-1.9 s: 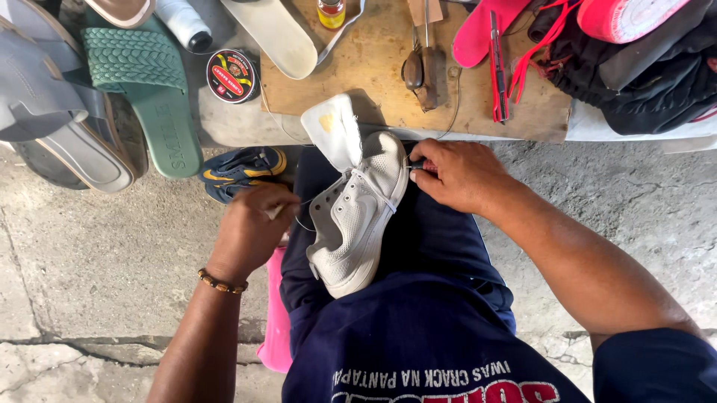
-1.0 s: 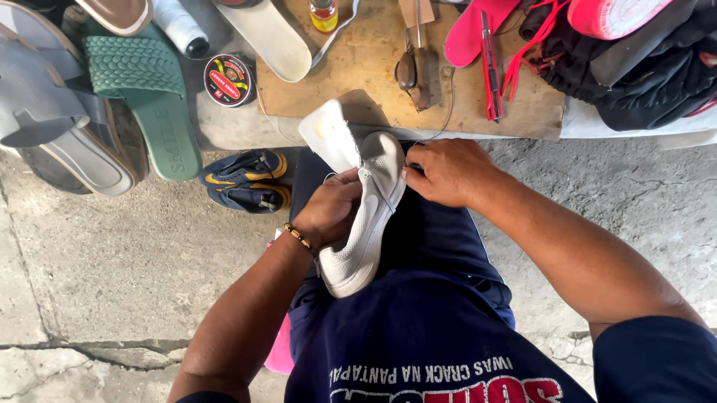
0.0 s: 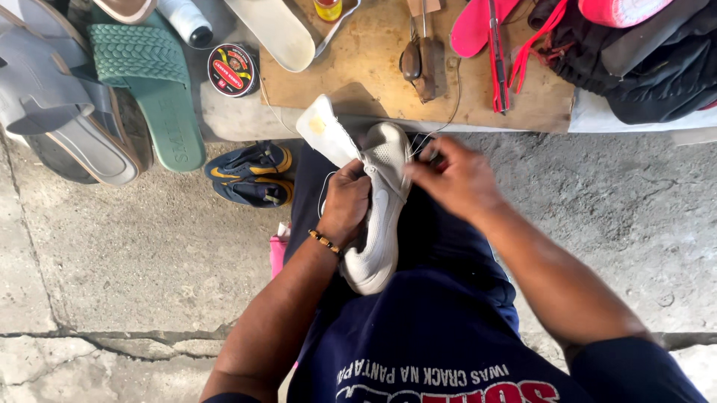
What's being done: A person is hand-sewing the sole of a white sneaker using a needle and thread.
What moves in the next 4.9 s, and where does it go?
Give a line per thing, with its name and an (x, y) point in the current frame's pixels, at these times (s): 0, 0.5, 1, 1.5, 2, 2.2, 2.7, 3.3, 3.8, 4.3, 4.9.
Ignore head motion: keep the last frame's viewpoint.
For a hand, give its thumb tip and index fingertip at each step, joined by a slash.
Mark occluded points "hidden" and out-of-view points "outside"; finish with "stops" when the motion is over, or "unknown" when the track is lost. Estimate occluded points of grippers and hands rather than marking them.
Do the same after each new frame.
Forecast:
red-handled stitching awl: (435, 160) (434, 162) (433, 155) (447, 167) (432, 154) (432, 157) (451, 167) (448, 158) (435, 172) (486, 169) (446, 185)
white sewing thread: (325, 190) (312, 178) (315, 195) (321, 191) (337, 185) (335, 182) (348, 178) (350, 185) (352, 186) (352, 184) (349, 178)
left hand: (371, 183)/(382, 161) (265, 186)/(278, 158) (297, 189)/(293, 185) (308, 201)/(304, 202) (333, 189)/(332, 196) (333, 187)/(332, 199) (338, 188)/(337, 191) (357, 196)/(355, 192) (357, 196)/(356, 192) (353, 195)/(352, 192) (345, 195)/(351, 183)
right hand: (410, 166)/(424, 156) (412, 170)/(421, 154) (432, 161)/(425, 149) (436, 172)/(432, 158) (435, 159)/(429, 144) (432, 163)/(426, 151) (443, 167)/(436, 161) (430, 161)/(431, 159) (430, 177)/(428, 166) (476, 145)/(462, 153) (425, 161)/(425, 177)

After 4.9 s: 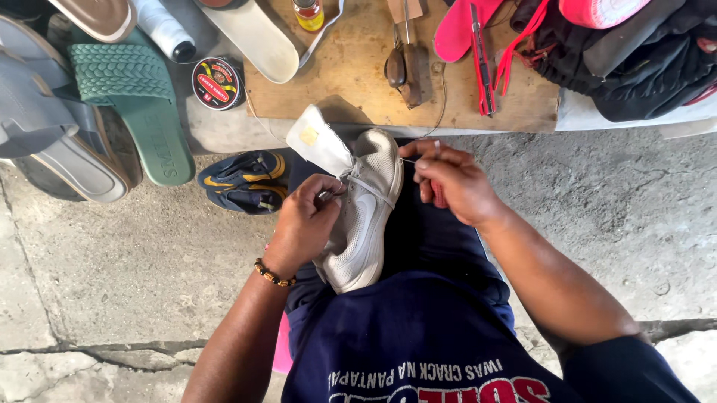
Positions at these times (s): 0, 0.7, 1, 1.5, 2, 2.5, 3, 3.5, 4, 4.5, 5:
white sneaker: (362, 213) (359, 242) (358, 238) (362, 219) (362, 222) (362, 223) (362, 223) (361, 223) (360, 215) stops
red-handled stitching awl: (436, 188) (444, 178) (445, 172) (433, 166) (426, 169) (433, 165) (442, 164) (435, 159) (439, 179) (420, 170) (416, 165)
white sewing thread: (339, 185) (305, 174) (305, 176) (303, 172) (302, 173) (304, 174) (304, 173) (303, 174) (302, 172) (339, 182) (311, 168)
left hand: (336, 201)/(341, 190) (411, 171)/(415, 162) (419, 168)/(414, 163) (396, 146)/(398, 145) (397, 147)/(400, 146) (406, 152)/(407, 151) (403, 152)/(404, 149) (401, 154)/(401, 152) (353, 192)/(355, 174) (341, 186)/(334, 198) (344, 192)/(340, 185)
right hand: (413, 165)/(414, 181) (418, 182)/(423, 174) (420, 173)/(425, 173) (425, 167)/(416, 154) (417, 174)/(416, 162) (426, 168)/(426, 151) (429, 167)/(422, 152) (416, 154)/(419, 144) (428, 159)/(425, 162) (397, 174)/(406, 160) (392, 168)/(417, 172)

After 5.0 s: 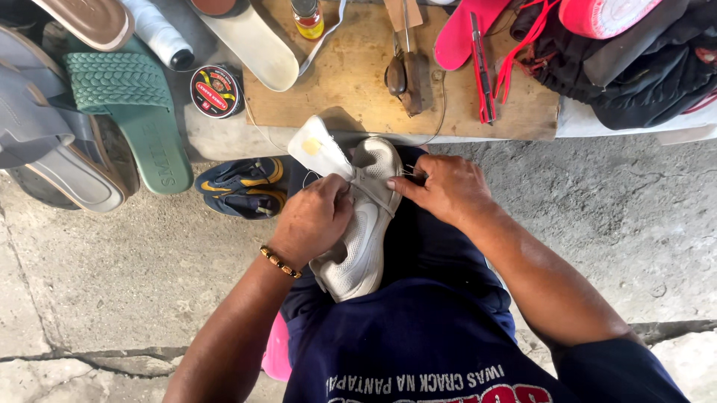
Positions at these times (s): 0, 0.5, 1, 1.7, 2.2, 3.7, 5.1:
white sneaker: (361, 222) (355, 218) (357, 219) (376, 229) (379, 225) (378, 212) (362, 207)
red-handled stitching awl: (417, 172) (413, 175) (432, 171) hidden hidden hidden hidden
white sewing thread: (311, 176) (322, 198) (328, 196) hidden hidden hidden hidden
left hand: (345, 199)/(341, 192) (312, 205)/(296, 213) (333, 203)/(321, 199) (400, 211)/(404, 205) (382, 203)/(390, 201) (408, 251)/(383, 212) (328, 190)/(330, 166)
right hand: (393, 175)/(418, 179) (389, 180)/(417, 186) (398, 182)/(406, 170) (400, 149)/(382, 123) (428, 139)/(395, 121) (412, 221)/(389, 191) (347, 57)/(346, 32)

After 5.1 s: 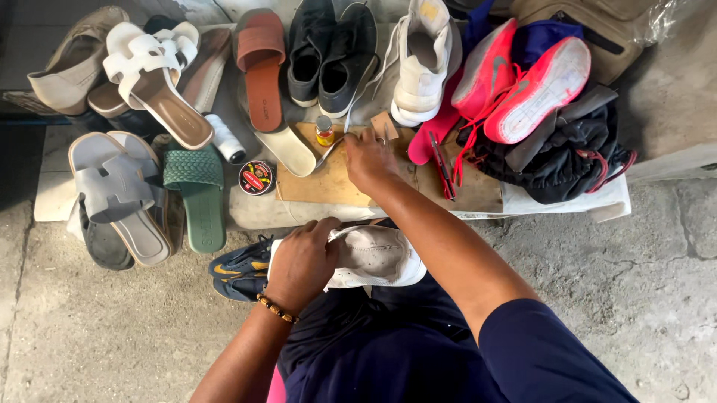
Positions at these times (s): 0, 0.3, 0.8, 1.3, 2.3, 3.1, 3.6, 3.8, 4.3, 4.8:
white sneaker: (361, 256) (362, 255) (355, 256) (353, 255) (341, 260) (343, 258) (341, 258) (335, 259) (330, 256) (330, 255)
red utility knife: (441, 168) (441, 168) (440, 158) (418, 211) (357, 243) (349, 234) (341, 243) (333, 241) (339, 237) (355, 241)
left hand: (334, 243)/(337, 226) (333, 250)/(333, 232) (340, 280)/(334, 259) (350, 285)/(342, 265) (349, 285)/(342, 270) (351, 286)/(351, 264) (351, 285)/(349, 264) (353, 289)/(354, 270) (338, 280)/(340, 256) (333, 269)/(340, 251)
right hand: (351, 158)/(351, 143) (377, 155)/(380, 143) (445, 175)/(450, 163) (440, 206)/(440, 191) (382, 247)/(366, 237) (375, 242)/(358, 230) (369, 249)/(351, 240) (359, 249)/(341, 236) (361, 247)/(349, 232) (358, 252)/(354, 245)

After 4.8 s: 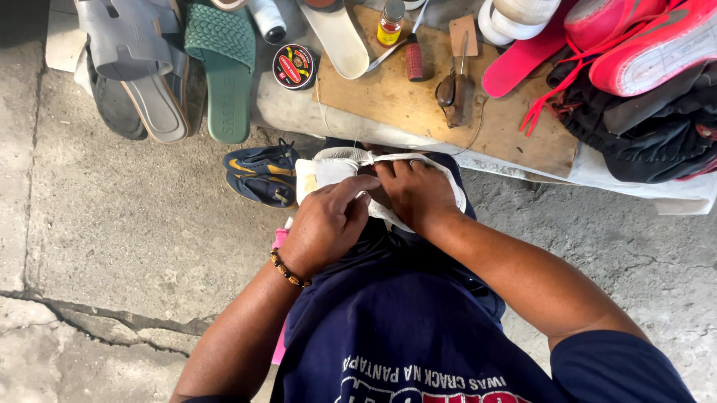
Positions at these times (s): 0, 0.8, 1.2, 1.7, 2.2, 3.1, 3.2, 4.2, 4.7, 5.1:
white sneaker: (367, 179) (391, 187) (383, 182) (434, 161) (388, 178) (397, 173) (397, 173) (392, 177) (402, 183) (401, 181)
red utility knife: (395, 170) (433, 187) (470, 154) (475, 165) (434, 187) (458, 176) (458, 176) (452, 152) (468, 159) (452, 146)
white sewing thread: hidden hidden hidden (393, 163) (382, 154) (364, 140) (363, 138) hidden hidden hidden
left hand: (366, 196)/(379, 178) (398, 189)/(397, 171) (442, 207)/(430, 154) (448, 235)/(437, 210) (380, 196)/(359, 203) (362, 147)/(363, 130) (363, 145)/(364, 129) (396, 132)/(389, 128) (424, 135)/(418, 135) (416, 136)/(412, 136)
right hand: (391, 182)/(388, 174) (438, 199)/(440, 186) (475, 179)/(472, 172) (470, 183)/(462, 173) (432, 201)/(426, 195) (455, 191)/(451, 184) (455, 192)/(452, 184) (454, 183)/(448, 150) (469, 190)/(471, 152) (443, 197)/(438, 165)

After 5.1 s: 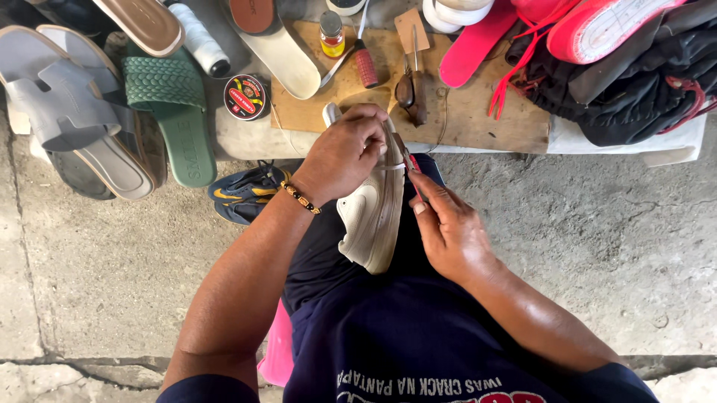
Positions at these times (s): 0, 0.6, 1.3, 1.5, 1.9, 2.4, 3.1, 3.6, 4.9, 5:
red utility knife: (410, 163) (405, 165) (417, 154) (456, 145) (478, 88) stops
white sewing thread: hidden hidden (379, 140) (369, 141) (321, 135) (346, 145) (384, 161) (396, 189) (308, 195) (308, 195)
left hand: (383, 145)/(379, 146) (387, 146)/(382, 148) (383, 141)/(385, 142) (367, 140)/(368, 139) (328, 129)/(329, 128) (306, 112)/(309, 112) (396, 157)/(406, 139) (403, 188)/(409, 161) (368, 212)/(369, 210) (383, 223)/(388, 203)
right hand: (420, 204)/(409, 173) (410, 210)/(399, 175) (422, 201)/(409, 171) (442, 173)/(444, 138) (464, 115)/(480, 78) (464, 113)/(474, 69) (384, 198)/(383, 163) (397, 205)/(388, 213) (405, 193)/(414, 160) (402, 194)/(411, 162)

